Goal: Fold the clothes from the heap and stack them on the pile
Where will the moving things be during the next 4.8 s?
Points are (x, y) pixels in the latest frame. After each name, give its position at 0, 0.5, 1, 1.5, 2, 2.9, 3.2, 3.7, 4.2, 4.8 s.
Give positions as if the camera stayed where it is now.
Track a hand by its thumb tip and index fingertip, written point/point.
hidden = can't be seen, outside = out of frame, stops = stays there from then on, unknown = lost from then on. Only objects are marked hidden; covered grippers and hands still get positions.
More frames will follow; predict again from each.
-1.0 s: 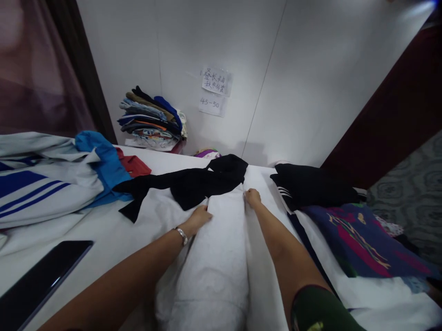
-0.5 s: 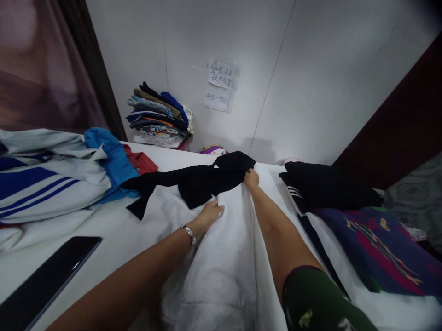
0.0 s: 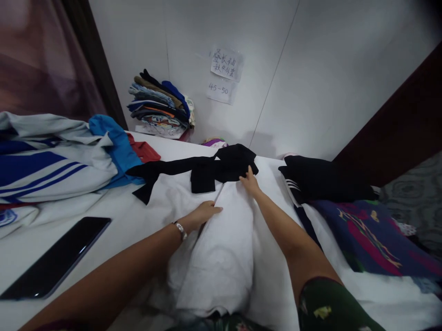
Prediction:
white hoodie with black sleeves and hood: (209, 219) (209, 225) (207, 229) (200, 236) (193, 237) (200, 225) (202, 221) (205, 224) stops
left hand: (225, 209)/(221, 210) (222, 257)/(222, 243) (220, 268)/(219, 249) (144, 253)/(133, 234) (92, 282)/(113, 255) (210, 198)/(209, 189) (204, 188)/(205, 187) (184, 132)/(193, 129) (230, 313)/(233, 313) (228, 253)/(225, 235)
right hand: (240, 177)/(248, 166) (237, 210)/(239, 201) (230, 250)/(231, 230) (228, 261)/(226, 241) (225, 273)/(222, 253) (226, 236)/(229, 220) (226, 235)/(229, 219) (228, 236)/(229, 219) (257, 210)/(253, 211) (249, 200)/(246, 204)

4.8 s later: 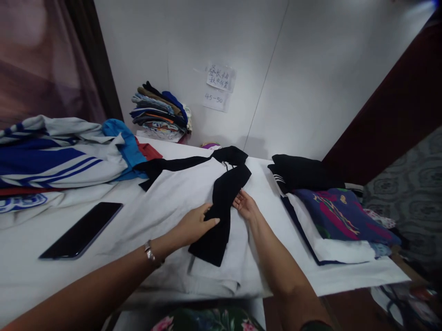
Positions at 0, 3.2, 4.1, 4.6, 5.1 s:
white hoodie with black sleeves and hood: (204, 207) (207, 203) (203, 201) (203, 198) (203, 208)
left hand: (221, 220)/(219, 211) (212, 182)/(211, 186) (233, 204)/(228, 194) (232, 219)/(228, 212) (238, 302)/(240, 243)
right hand: (240, 189)/(238, 192) (242, 174)/(243, 166) (230, 182)/(233, 175) (243, 212)/(247, 201) (236, 209)/(237, 204)

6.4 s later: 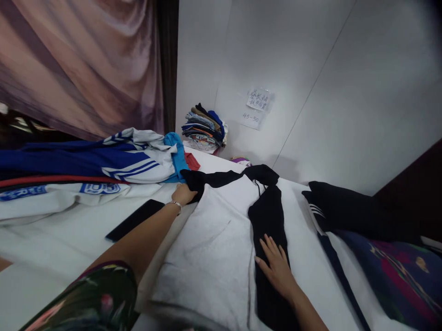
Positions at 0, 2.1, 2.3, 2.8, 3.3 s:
white hoodie with black sleeves and hood: (235, 228) (237, 235) (253, 234) (254, 236) (259, 238)
left hand: (197, 191)/(188, 188) (212, 227)/(217, 223) (249, 247)/(251, 242) (240, 229)/(242, 227) unknown
right hand: (257, 258)/(258, 240) (302, 147)/(299, 147) (322, 143)/(319, 144) (288, 185)/(286, 175) (245, 246)/(240, 232)

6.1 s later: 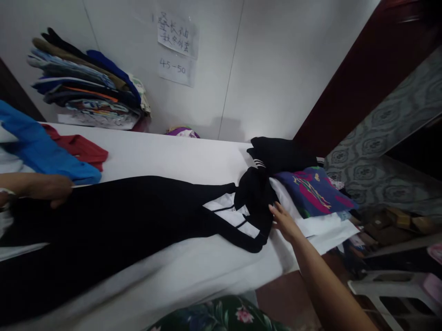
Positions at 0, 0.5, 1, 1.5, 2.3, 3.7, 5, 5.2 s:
white hoodie with black sleeves and hood: (162, 211) (172, 208) (199, 198) (200, 201) (205, 198) (213, 192) (210, 200) (212, 206)
right hand: (269, 205)/(271, 199) (288, 157)/(292, 151) (293, 166)/(297, 161) (273, 215)/(276, 209) (275, 212)/(275, 213) (274, 199)/(275, 204) (281, 200)/(278, 200) unknown

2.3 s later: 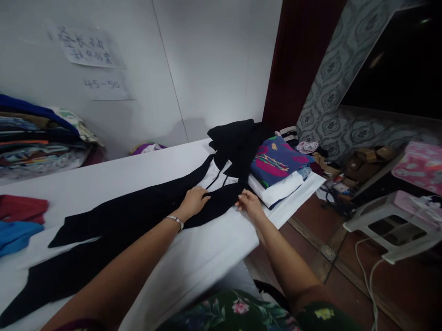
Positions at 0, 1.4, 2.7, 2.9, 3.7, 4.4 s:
white hoodie with black sleeves and hood: (162, 210) (171, 201) (167, 209) (172, 215) (170, 213) (164, 218)
left hand: (209, 196)/(208, 195) (204, 184)/(204, 185) (191, 223)/(196, 220) (193, 235)/(201, 232) (138, 231)/(137, 224) (105, 240)/(108, 238)
right hand: (237, 195)/(240, 196) (238, 183)/(241, 187) (244, 182)/(243, 183) unknown

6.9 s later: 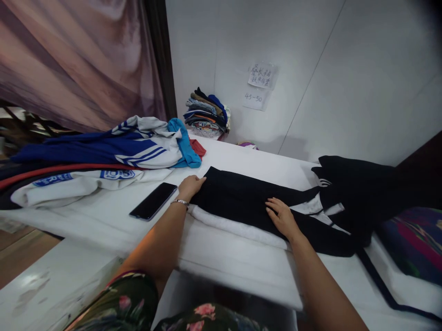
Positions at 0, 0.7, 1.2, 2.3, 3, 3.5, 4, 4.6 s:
white hoodie with black sleeves and hood: (262, 204) (263, 206) (258, 205) (251, 198) (248, 198) (246, 200) (246, 202) (251, 199)
left hand: (205, 177)/(200, 184) (213, 177)/(202, 177) (202, 178)/(191, 178) (220, 196)/(230, 191) unknown
right hand: (268, 208)/(264, 204) (268, 207)/(264, 205) (263, 209)/(258, 201) (390, 192)/(410, 189) (350, 180)/(351, 177) (285, 212)/(278, 205) (273, 196)/(271, 193) (302, 193)/(297, 191)

